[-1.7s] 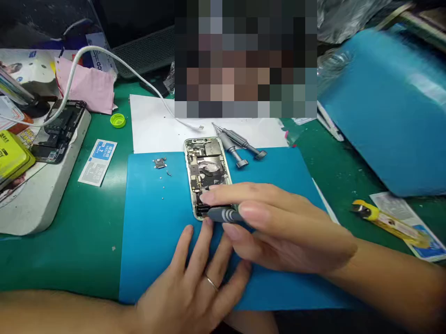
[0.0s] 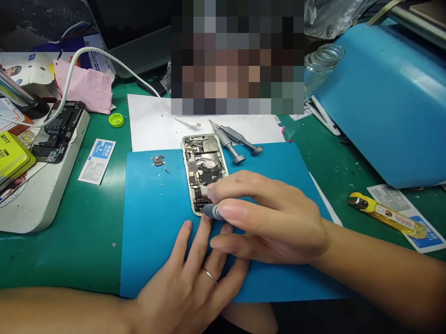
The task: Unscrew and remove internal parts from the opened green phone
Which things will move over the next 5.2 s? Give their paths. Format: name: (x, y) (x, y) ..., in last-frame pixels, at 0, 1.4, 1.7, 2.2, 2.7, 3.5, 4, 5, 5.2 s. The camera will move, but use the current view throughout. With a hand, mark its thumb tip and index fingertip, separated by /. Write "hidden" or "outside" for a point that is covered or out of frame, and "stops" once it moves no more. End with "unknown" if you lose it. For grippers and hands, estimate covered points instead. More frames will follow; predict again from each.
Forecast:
light gray precision screwdriver: (216, 212) (217, 212) (217, 209) (221, 210) (296, 176) (234, 187) (241, 187) (215, 208) (218, 207)
right hand: (217, 222)/(207, 213) (227, 212)/(211, 219) (225, 211)/(214, 213) (228, 217)/(213, 219) unknown

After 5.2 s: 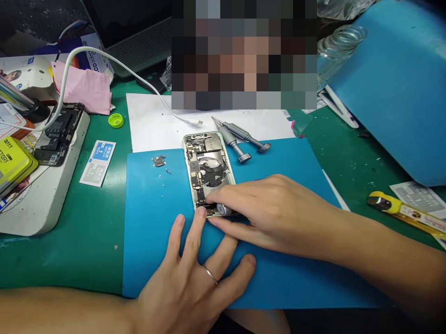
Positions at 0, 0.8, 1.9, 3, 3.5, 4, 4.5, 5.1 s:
light gray precision screwdriver: (221, 208) (222, 209) (373, 132) (249, 130) (250, 130) (248, 127) stops
left hand: (231, 295)/(254, 256) (230, 291)/(254, 257) (223, 297)/(253, 256) (231, 309)/(253, 255) (231, 304)/(255, 256) (233, 305)/(256, 255) (231, 303)/(255, 255) (232, 300)/(255, 256)
right hand: (212, 213)/(211, 209) (218, 208)/(216, 210) (324, 134)/(318, 127) (263, 153)/(243, 153) (261, 156)/(247, 154) (258, 154)/(247, 153) stops

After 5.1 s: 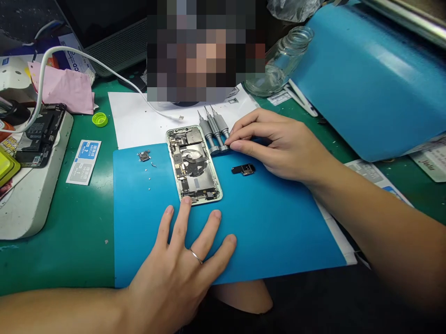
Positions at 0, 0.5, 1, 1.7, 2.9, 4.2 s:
dark gray precision screwdriver: (214, 127) (214, 127) (214, 128) (222, 135) (283, 116) (241, 165)
left hand: (218, 280)/(236, 238) (218, 277)/(236, 237) (218, 275)/(237, 238) (218, 277)/(234, 237) (221, 282)/(236, 238) (221, 292)/(234, 247)
right hand: (231, 142)/(226, 147) (230, 146)/(226, 147) (228, 150)/(224, 147) (250, 132)/(249, 136) (335, 99)/(287, 110) (195, 191)/(220, 163)

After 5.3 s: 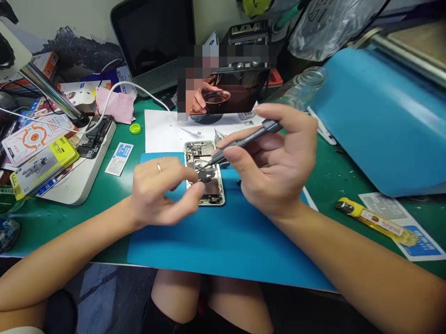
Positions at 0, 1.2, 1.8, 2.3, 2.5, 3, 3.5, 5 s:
dark gray precision screwdriver: (244, 141) (236, 145) (236, 144) (232, 147) (231, 148) (232, 146) (232, 145) (266, 132)
left hand: (198, 186)/(195, 193) (202, 179)/(203, 174) (202, 180)/(200, 182) (203, 182)/(197, 187) (204, 182)/(196, 187) (202, 181)/(200, 181) (203, 181)/(200, 183) (196, 193)/(193, 199)
right hand: (222, 151)/(246, 119) (229, 151)/(252, 110) (230, 150)/(252, 112) (227, 154)/(247, 117) (224, 155)/(243, 118) (225, 153)/(246, 117) (226, 151)/(242, 117) (233, 153)/(275, 89)

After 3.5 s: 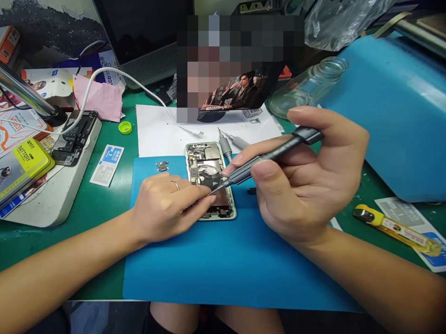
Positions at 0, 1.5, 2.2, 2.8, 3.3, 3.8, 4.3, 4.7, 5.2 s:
dark gray precision screwdriver: (269, 159) (357, 146) (288, 171) (253, 183) (247, 191) (240, 200) (235, 202) (231, 200) (225, 201)
left hand: (213, 196)/(207, 197) (204, 210)/(199, 216) (227, 268)/(214, 272) (225, 253)/(209, 213) (225, 253)/(207, 212) (224, 251)/(203, 217) (226, 252)/(203, 222) (225, 251)/(203, 218) (224, 251)/(208, 212)

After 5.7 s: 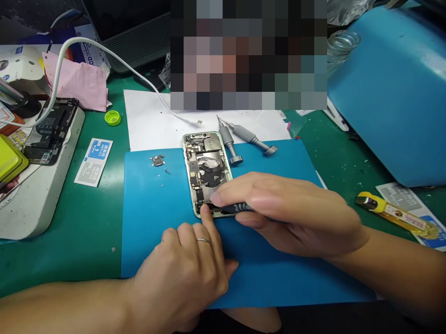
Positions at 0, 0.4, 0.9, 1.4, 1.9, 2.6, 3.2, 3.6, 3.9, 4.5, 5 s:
dark gray precision screwdriver: (238, 208) (251, 199) (248, 201) (241, 204) (251, 198) (249, 202) (251, 191) (250, 203) (250, 203) (245, 203) (238, 207)
right hand: (242, 212)/(243, 187) (244, 210)/(263, 169) (233, 209)/(254, 174) unknown

